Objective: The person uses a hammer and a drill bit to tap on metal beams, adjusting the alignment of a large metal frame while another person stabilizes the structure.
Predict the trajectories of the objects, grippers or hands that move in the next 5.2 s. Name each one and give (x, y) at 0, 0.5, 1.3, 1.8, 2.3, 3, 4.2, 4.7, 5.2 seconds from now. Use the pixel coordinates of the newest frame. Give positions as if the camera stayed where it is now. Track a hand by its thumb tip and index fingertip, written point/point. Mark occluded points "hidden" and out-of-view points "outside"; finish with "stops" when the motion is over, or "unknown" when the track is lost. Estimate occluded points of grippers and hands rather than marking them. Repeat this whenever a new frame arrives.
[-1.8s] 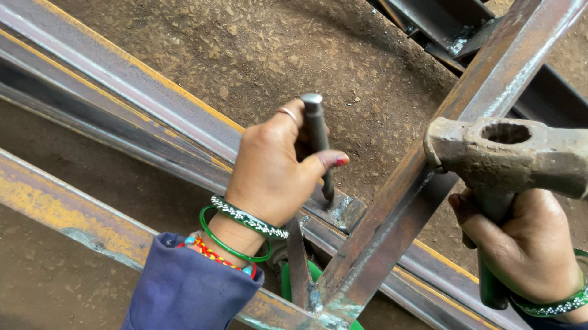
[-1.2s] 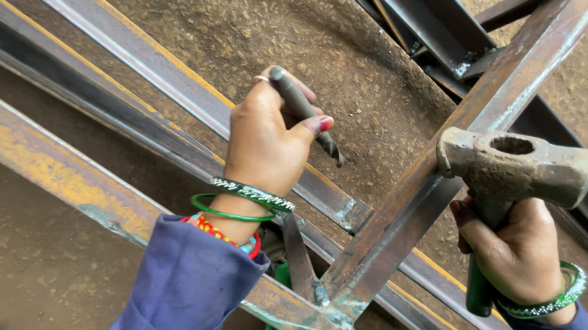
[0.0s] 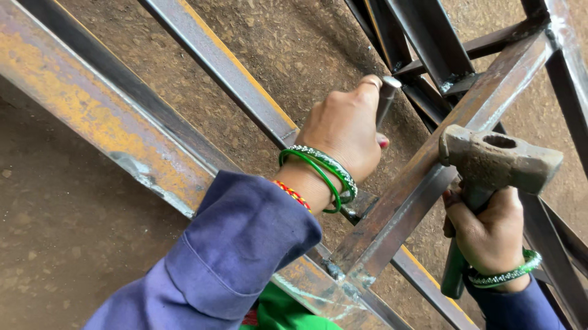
steel hammer with metal handle: (477, 195) (464, 183) (414, 319) (411, 300) (408, 299) (407, 307) (414, 326) (404, 321) (400, 316)
steel drill bit: (379, 119) (354, 128) outside (408, 274) (383, 239) (369, 235) (371, 232) (366, 249) (385, 248)
left hand: (382, 134)/(367, 101) (365, 134)/(342, 99) outside (426, 281)/(422, 277) (400, 245)/(399, 241) (387, 242)/(389, 237) (390, 236)/(396, 229) (383, 257)/(386, 250) (399, 254)/(402, 252)
right hand: (451, 201)/(464, 184) (440, 190)/(457, 170) outside/(421, 314) (407, 314)/(417, 294) (402, 310)/(416, 295) (401, 318)/(414, 304) (420, 308)/(412, 306) (418, 302)/(412, 300) (414, 294)/(407, 289)

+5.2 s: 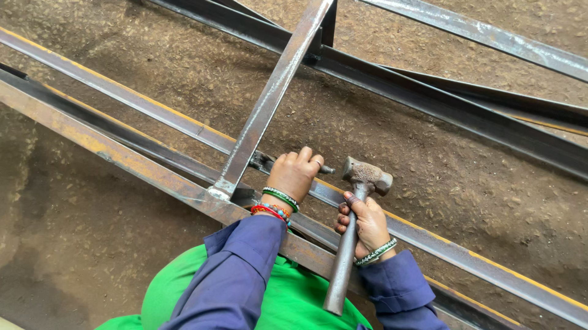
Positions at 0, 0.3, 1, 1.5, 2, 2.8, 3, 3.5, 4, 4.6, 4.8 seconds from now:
steel hammer with metal handle: (354, 220) (349, 223) (350, 226) (451, 213) (424, 218) (359, 225) (358, 226) (355, 227) (357, 225) (368, 226) (435, 206)
left hand: (313, 166)/(315, 164) (307, 167)/(311, 164) (304, 171)/(306, 168) (303, 157)/(310, 152) (308, 155)/(314, 151) (310, 165)/(315, 161) (310, 164)/(314, 161) (307, 161)/(308, 159) (304, 161)/(309, 158) (304, 159)/(309, 156) (306, 152)/(311, 150)
right hand: (349, 194)/(349, 196) (343, 198)/(345, 200) (345, 199)/(345, 200) (459, 184)/(455, 193) (421, 184)/(424, 192) (354, 197)/(357, 201) (353, 197)/(357, 202) (352, 200)/(352, 201) (355, 198)/(355, 200) (367, 195)/(364, 198) (445, 173)/(441, 183)

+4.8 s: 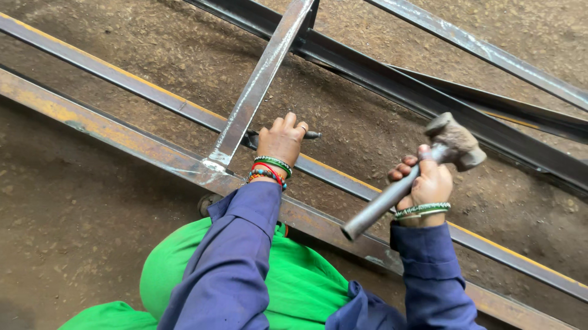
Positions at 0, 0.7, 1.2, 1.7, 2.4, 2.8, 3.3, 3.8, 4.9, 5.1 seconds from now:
steel hammer with metal handle: (415, 175) (335, 188) (368, 178) (369, 196) (347, 193) (366, 186) (376, 200) (382, 197) (405, 204) (403, 205)
steel drill bit: (284, 135) (289, 129) (299, 135) (294, 138) (296, 134) (298, 135) (291, 139) stops
left hand: (299, 134)/(303, 132) (304, 130)/(307, 127) (315, 136)/(317, 134) (311, 140)/(314, 138) (313, 135)/(317, 133) (313, 133)/(316, 131) (309, 141)/(311, 139) stops
right hand: (423, 147)/(420, 156) (324, 163)/(328, 171) (372, 151)/(369, 155) (371, 167)/(368, 171) (343, 169)/(345, 175) (357, 161)/(366, 166) (373, 172)/(375, 178) (381, 170)/(381, 176) (409, 176)/(402, 176) (405, 178)/(399, 179)

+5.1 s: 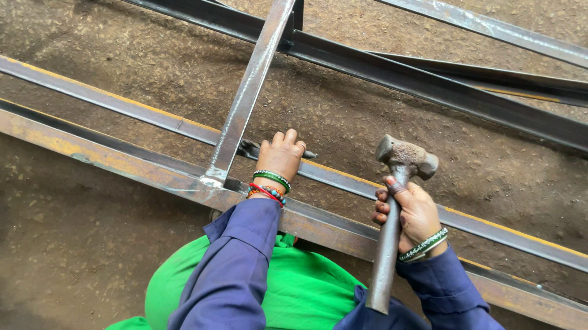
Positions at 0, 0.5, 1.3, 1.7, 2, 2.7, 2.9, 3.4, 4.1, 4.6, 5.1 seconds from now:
steel hammer with metal handle: (395, 209) (335, 201) (365, 195) (373, 201) (413, 202) (398, 181) (353, 191) (363, 203) (383, 192) (342, 197) (354, 196)
left hand: (297, 151)/(299, 148) (297, 147)/(300, 145) (298, 149)/(300, 148) (299, 147)/(301, 146) (299, 146)/(301, 145) (299, 138)/(300, 139) (299, 137)/(300, 137) (300, 145)/(301, 146) (302, 143)/(303, 144) (299, 139)/(301, 141) (300, 144)/(301, 145)
right hand: (395, 181)/(389, 181) (318, 184)/(331, 184) (353, 171)/(357, 176) (364, 173)/(365, 178) (410, 174)/(407, 176) (394, 155)/(393, 164) (353, 167)/(354, 169) (356, 180)/(356, 183) (374, 169)/(374, 174) (342, 172)/(344, 176) (351, 173)/(349, 175)

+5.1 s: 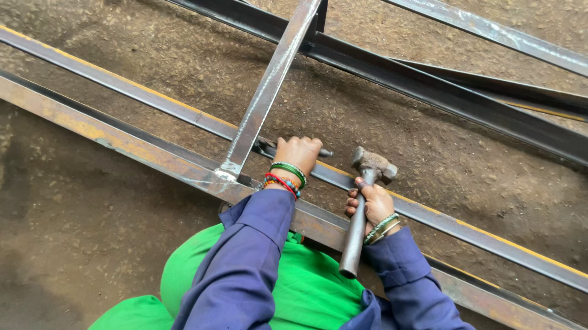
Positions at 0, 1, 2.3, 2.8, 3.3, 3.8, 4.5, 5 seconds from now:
steel hammer with metal handle: (363, 202) (360, 197) (353, 205) (369, 205) (399, 201) (394, 205) (418, 197) (400, 201)
right hand: (361, 178)/(359, 180) (356, 175)/(356, 178) (347, 187)/(349, 188) (364, 183)/(366, 188) (396, 179)/(394, 181) (390, 183)/(389, 187) (420, 173)/(416, 175) (400, 177)/(397, 177)

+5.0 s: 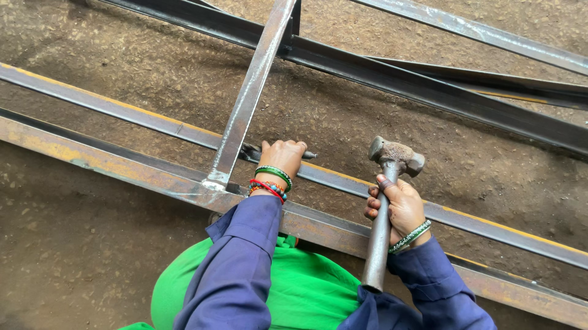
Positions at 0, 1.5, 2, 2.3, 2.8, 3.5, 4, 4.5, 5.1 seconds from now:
steel hammer with metal handle: (385, 202) (348, 207) (352, 205) (356, 202) (357, 188) (358, 185) (361, 192) (368, 177) (403, 252)
steel drill bit: (280, 152) (281, 151) (282, 143) (289, 146) (315, 138) (300, 128) (298, 133) (299, 135) (269, 189)
left hand: (295, 150)/(302, 151) (297, 150)/(305, 147) (300, 149)/(304, 145) (308, 147)/(310, 144) (327, 138)/(329, 135) (314, 123)/(313, 124) (314, 127)/(314, 128) (311, 129)/(311, 129) (283, 191)/(282, 182)
right hand: (383, 177)/(380, 178) (341, 185)/(343, 190) (342, 184)/(344, 186) (346, 180)/(348, 184) (346, 170)/(347, 173) (349, 175)/(348, 179) (351, 177)/(353, 178) (358, 160)/(362, 163) (387, 240)/(382, 232)

